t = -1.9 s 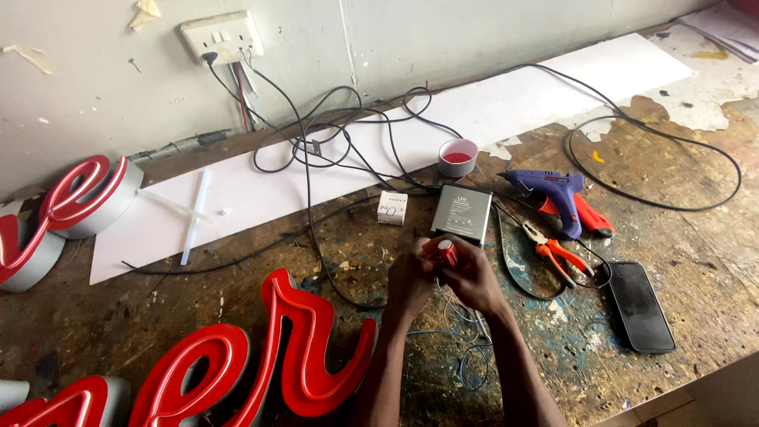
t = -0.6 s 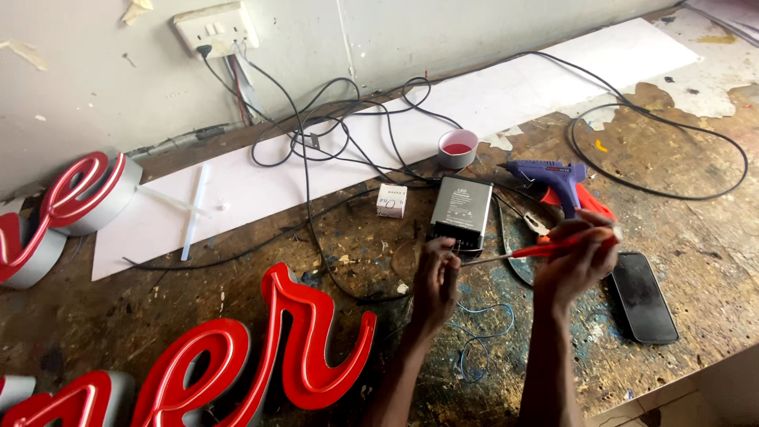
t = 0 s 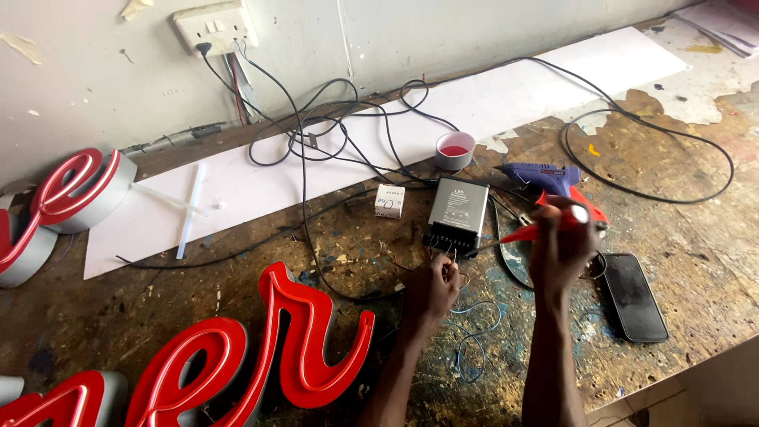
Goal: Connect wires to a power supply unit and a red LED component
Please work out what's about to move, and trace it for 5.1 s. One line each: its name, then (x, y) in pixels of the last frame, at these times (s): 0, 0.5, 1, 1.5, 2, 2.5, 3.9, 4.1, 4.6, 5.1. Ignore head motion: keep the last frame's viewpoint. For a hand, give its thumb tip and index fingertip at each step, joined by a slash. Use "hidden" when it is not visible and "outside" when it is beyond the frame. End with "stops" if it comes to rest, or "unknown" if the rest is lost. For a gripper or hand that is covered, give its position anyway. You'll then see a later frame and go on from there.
red-handled screwdriver: (534, 231) (535, 232) (533, 236) (535, 243) (526, 241) (515, 251) (497, 255) (504, 252) (503, 241) (503, 240)
right hand: (555, 203)/(553, 202) (557, 215)/(550, 210) (557, 227)/(547, 221) (563, 236)/(548, 228) (545, 238)/(541, 229) (532, 261)/(529, 249) (482, 258)/(513, 244) (497, 252)/(519, 244) (497, 228)/(516, 231) (496, 225)/(513, 227)

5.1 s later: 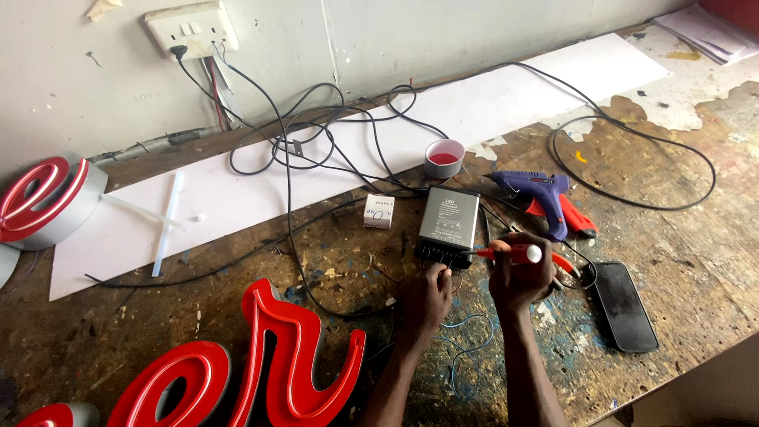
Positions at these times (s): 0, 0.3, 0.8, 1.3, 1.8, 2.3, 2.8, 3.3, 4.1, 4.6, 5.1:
red-handled screwdriver: (498, 253) (496, 253) (490, 241) (483, 224) stops
right hand: (491, 238)/(508, 239) (490, 235)/(508, 238) (485, 224)/(499, 219) (470, 214)/(500, 188) (471, 206)/(489, 184) (495, 214)/(490, 191) (500, 209)/(490, 197) (495, 205)/(487, 196) stops

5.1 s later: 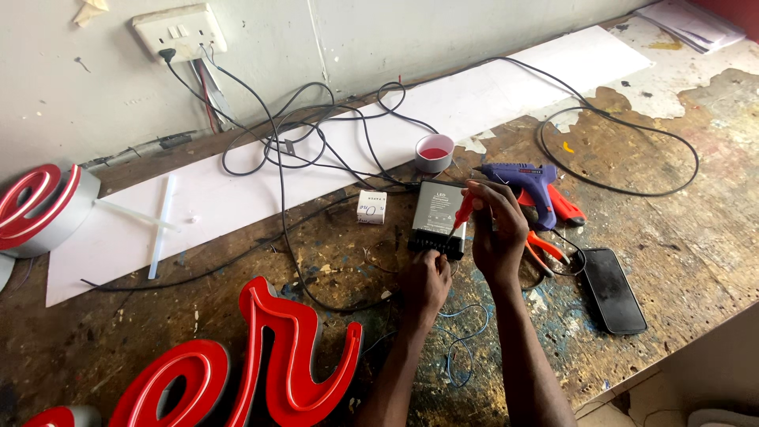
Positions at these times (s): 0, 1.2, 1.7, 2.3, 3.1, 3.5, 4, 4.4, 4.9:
red-handled screwdriver: (464, 211) (463, 214) (462, 217) (462, 218) (462, 214) (460, 216) (460, 216) (471, 220) (514, 231)
left hand: (442, 257)/(441, 258) (443, 255)/(440, 253) (442, 259)/(442, 256) (441, 258)/(441, 257) (441, 258)/(440, 256) (425, 248)/(412, 223) (424, 254)/(415, 230) (423, 248)/(421, 223) (414, 246)/(421, 237)
right hand: (477, 197)/(470, 186) (456, 195)/(467, 171) (461, 198)/(469, 170) (465, 206)/(456, 172) (457, 201)/(463, 162) (459, 202)/(461, 168) (455, 205)/(462, 170) (464, 209)/(479, 184) (552, 203)/(582, 192)

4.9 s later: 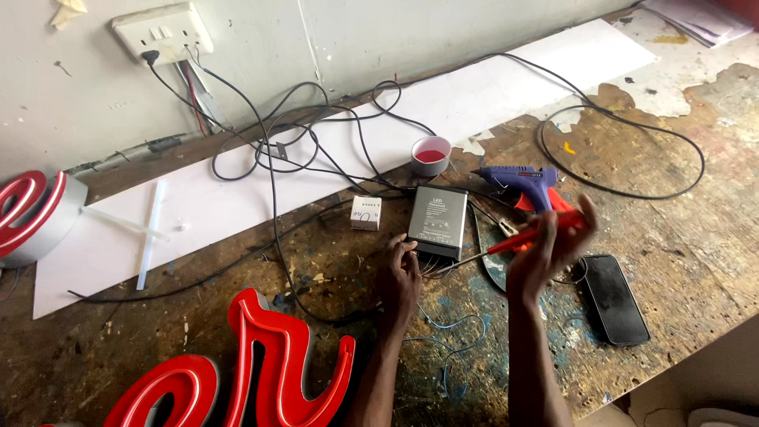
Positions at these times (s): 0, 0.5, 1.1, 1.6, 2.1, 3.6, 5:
red-handled screwdriver: (512, 243) (483, 244) (477, 248) (476, 250) (479, 243) stops
thin blue and white wires: (457, 344) (457, 344) (457, 344) (457, 344) (457, 344) (450, 331) (433, 336)
left hand: (409, 254)/(417, 245) (407, 248)/(405, 231) (419, 246)/(409, 236) (416, 242)/(408, 234) (400, 255)/(399, 251) (435, 302)/(436, 286) (408, 313)/(423, 280)
right hand: (552, 215)/(584, 204) (505, 213)/(515, 206) (492, 214)/(500, 205) (489, 215)/(502, 205) (499, 213)/(516, 200) (479, 248)/(467, 241) (417, 284)/(405, 278)

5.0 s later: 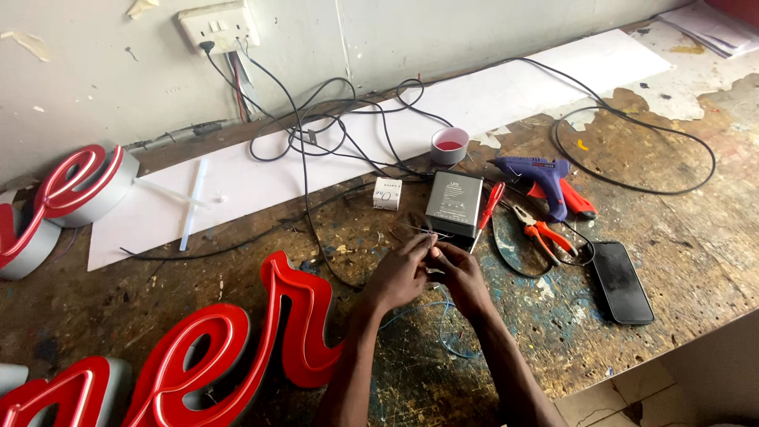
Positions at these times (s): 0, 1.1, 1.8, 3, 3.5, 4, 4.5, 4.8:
thin blue and white wires: (444, 302) (419, 283) (410, 258) (421, 251) (430, 253) (430, 253) (432, 253) (434, 262)
left hand: (422, 273)/(436, 246) (406, 239)/(413, 236) (429, 237)/(435, 238) (402, 288)/(394, 280) (397, 283)/(405, 257) (409, 289)/(413, 256) (411, 283)/(422, 251) (394, 275)/(407, 254)
right hand: (431, 248)/(420, 245) (420, 253)/(412, 247) (436, 227)/(425, 222) (427, 271)/(428, 268) (425, 265)/(418, 259) (430, 261)/(425, 261) (426, 278)/(425, 266) (402, 305)/(392, 293)

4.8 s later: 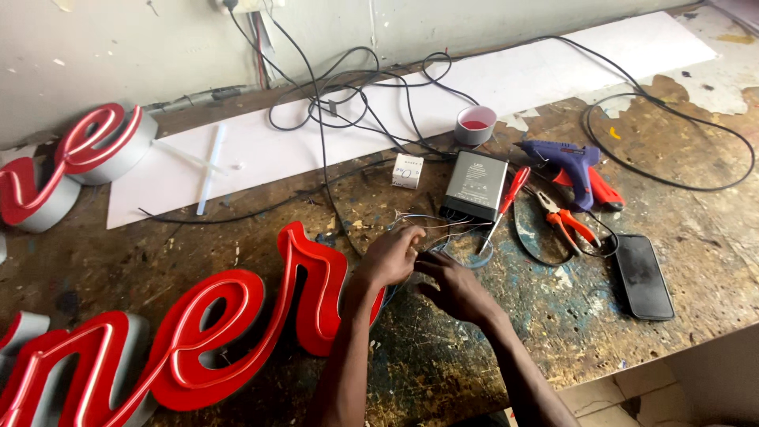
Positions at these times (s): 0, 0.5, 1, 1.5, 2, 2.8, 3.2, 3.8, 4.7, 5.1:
thin blue and white wires: (451, 247) (444, 252) (444, 247) (436, 240) (426, 258) (435, 239) (446, 243) (413, 236) (433, 252) (411, 249)
left hand: (410, 256)/(425, 236) (393, 297)/(402, 264) (395, 283)/(397, 259) (395, 282)/(402, 280) (398, 294)/(413, 264) (440, 241)/(450, 214) (444, 227)/(447, 272) (390, 209)/(392, 216) (431, 244)/(430, 246) (449, 240)/(434, 236)
right hand: (417, 287)/(408, 274) (403, 286)/(409, 280) (410, 269)/(407, 273) (448, 243)/(441, 245) (399, 307)/(384, 300) (441, 284)/(427, 285) (469, 243)/(467, 205) (476, 247)/(471, 246) (455, 241)/(457, 242) (445, 275)/(435, 261)

